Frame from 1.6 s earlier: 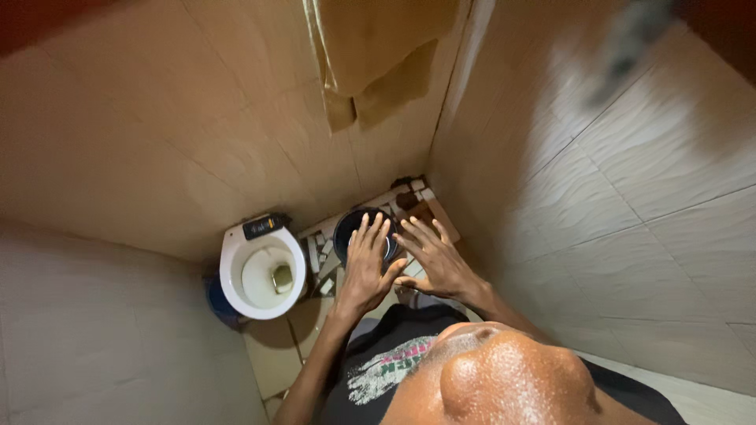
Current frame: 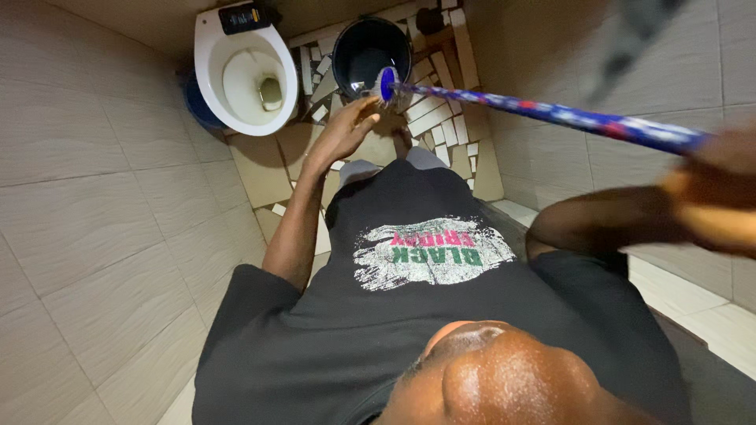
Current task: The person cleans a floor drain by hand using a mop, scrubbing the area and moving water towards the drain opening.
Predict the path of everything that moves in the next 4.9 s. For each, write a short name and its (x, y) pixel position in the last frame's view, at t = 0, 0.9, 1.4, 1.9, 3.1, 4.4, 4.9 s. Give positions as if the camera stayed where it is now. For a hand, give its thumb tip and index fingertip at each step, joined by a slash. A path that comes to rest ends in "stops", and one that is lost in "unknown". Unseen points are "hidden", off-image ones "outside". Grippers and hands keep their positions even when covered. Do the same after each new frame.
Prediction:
mop with blue floral handle: (478, 98) (445, 83) (450, 64) (409, 62) (399, 84) (382, 81) (389, 97)
left hand: (380, 117)/(377, 93) (433, 80)/(447, 63) (442, 82)/(450, 56) (415, 100)/(394, 72) (352, 143)/(342, 134) (349, 137)/(346, 129) (386, 108)/(396, 119)
right hand: outside (585, 217)/(588, 158) (573, 158)/(579, 140) (442, 104)/(462, 109) (423, 102)/(435, 108) (405, 101)/(421, 109) (407, 149)/(412, 142)

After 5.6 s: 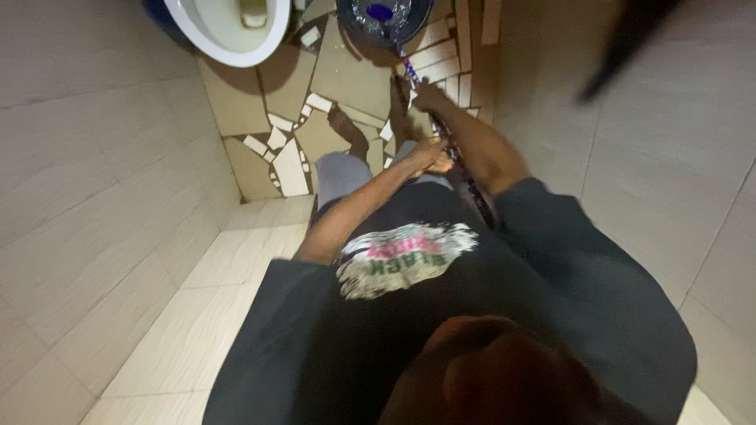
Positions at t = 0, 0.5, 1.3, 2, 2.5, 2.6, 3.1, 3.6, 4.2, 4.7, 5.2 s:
mop with blue floral handle: (435, 118) (433, 113) (434, 104) (456, 95) (447, 91) (454, 90) (463, 74) (457, 72) (460, 86) (399, 122) (366, 161)
left hand: (453, 136)/(455, 142) (393, 71)/(382, 65) (436, 92)/(438, 92) (456, 99)/(459, 103) (401, 71)/(413, 79) (405, 68)/(415, 74) (438, 94)/(443, 91) (443, 88)/(452, 98) (478, 147)/(489, 129) (435, 157)/(456, 146) (380, 168)/(381, 157)
right hand: (404, 103)/(412, 79) (413, 93)/(413, 79) (449, 118)/(451, 119) (420, 48)/(422, 50) (425, 56)/(423, 50) (431, 55)/(430, 51) (435, 30)/(440, 28) (424, 36)/(422, 38) (425, 56)/(422, 47) (375, 106)/(365, 99) (401, 154)/(382, 139)

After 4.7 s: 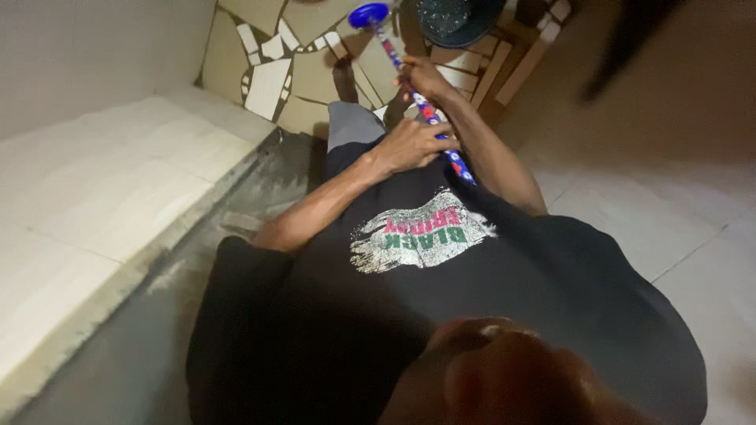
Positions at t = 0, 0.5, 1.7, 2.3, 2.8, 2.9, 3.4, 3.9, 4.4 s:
mop with blue floral handle: (418, 99) (363, 117) (304, 136) (278, 113) (310, 116) (288, 113) (257, 111) (276, 101) (274, 105)
left hand: (433, 148)/(456, 148) (371, 131)/(378, 122) (342, 119)/(336, 129) (326, 102)/(322, 112) (347, 102)/(343, 113) (326, 100)/(321, 113) (313, 106)/(303, 113) (321, 82)/(318, 101) (318, 88)/(313, 101)
right hand: (404, 73)/(397, 62) (400, 130)/(390, 107) (294, 186)/(323, 182) (271, 174)/(298, 175) (285, 169)/(310, 171) (276, 174)/(302, 174) (269, 166)/(285, 169) (272, 152)/(299, 151) (293, 125)/(311, 129)

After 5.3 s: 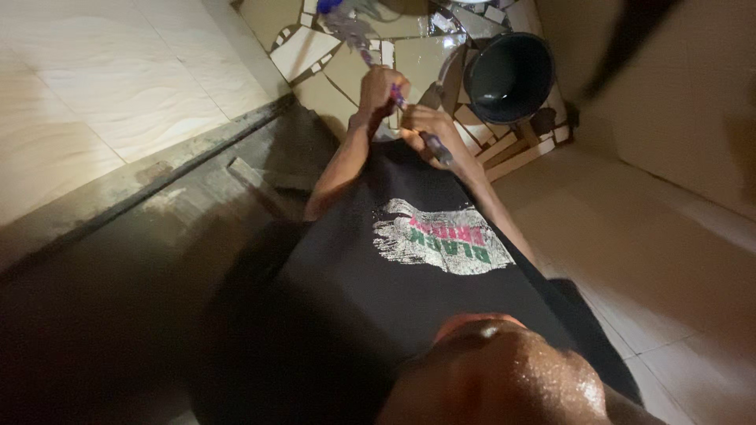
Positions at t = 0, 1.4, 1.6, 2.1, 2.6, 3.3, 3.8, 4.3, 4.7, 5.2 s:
mop with blue floral handle: (380, 78) (352, 103) (330, 113) (391, 102) (380, 120) (437, 127) (357, 102) (328, 110) (396, 89) (408, 83)
left hand: (408, 83)/(396, 92) (381, 104)/(376, 107) (360, 119)/(354, 118) (420, 99)/(415, 103) (414, 124)/(405, 128) (468, 133)/(454, 128) (394, 96)/(384, 111) (363, 105)/(357, 111) (423, 92)/(418, 91) (425, 91)/(423, 92)
right hand: (409, 134)/(415, 136) (380, 153)/(385, 147) (365, 161)/(363, 149) (410, 156)/(413, 157) (412, 163)/(414, 165) (453, 149)/(459, 161) (380, 145)/(388, 146) (367, 142)/(360, 143) (414, 143)/(418, 144) (410, 143)/(413, 140)

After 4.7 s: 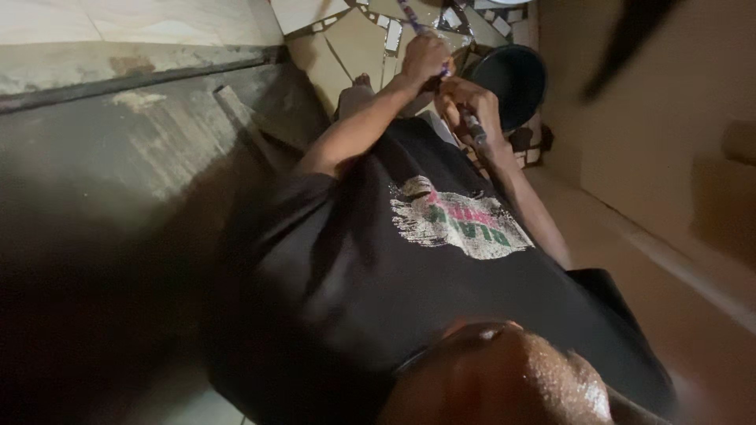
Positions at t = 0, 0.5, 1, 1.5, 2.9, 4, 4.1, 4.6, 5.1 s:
mop with blue floral handle: (430, 47) (442, 46) (375, 54) (436, 31) (355, 56) (375, 78) (368, 73) (453, 98) (424, 72)
left hand: (447, 64)/(443, 62) (450, 64)/(447, 64) (392, 53)/(390, 59) (449, 53)/(441, 52) (375, 63)/(372, 69) (403, 81)/(388, 93) (397, 76)/(384, 88) (467, 109)/(451, 114) (441, 82)/(425, 93)
right hand: (447, 101)/(447, 105) (437, 104)/(438, 102) (408, 96)/(405, 99) (454, 81)/(454, 81) (384, 100)/(381, 101) (409, 129)/(418, 129) (399, 122)/(407, 121) (451, 137)/(449, 139) (423, 120)/(429, 131)

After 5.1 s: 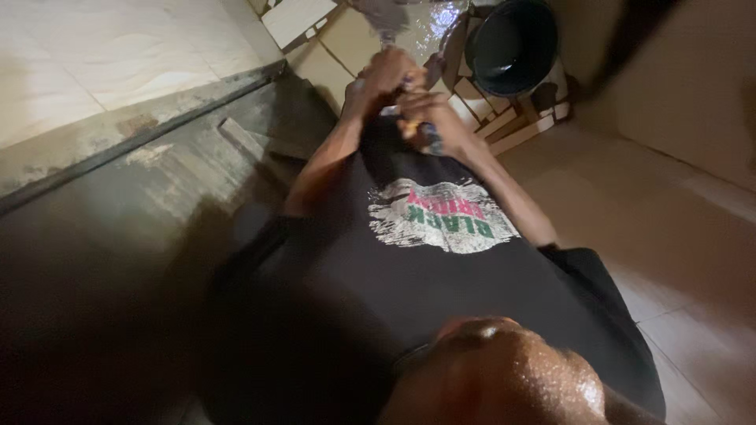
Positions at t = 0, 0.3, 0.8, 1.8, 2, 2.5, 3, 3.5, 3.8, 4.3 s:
mop with blue floral handle: (399, 66) (376, 38) (448, 61) (441, 9) (466, 50) (426, 66) (380, 61) (458, 87) (442, 83) (358, 77)
left hand: (424, 68)/(411, 83) (402, 37)/(390, 53) (460, 70)/(443, 78) (454, 28)/(442, 33) (474, 70)/(464, 72) (443, 79)/(439, 83) (412, 71)/(398, 77) (478, 101)/(460, 97) (470, 98)/(455, 98) (398, 76)/(387, 87)
right hand: (401, 119)/(410, 128) (388, 105)/(401, 110) (429, 116)/(442, 130) (436, 66)/(443, 71) (462, 88)/(465, 82) (459, 118)/(463, 123) (411, 107)/(420, 109) (469, 128)/(470, 114) (468, 114)/(476, 119) (414, 136)/(416, 114)

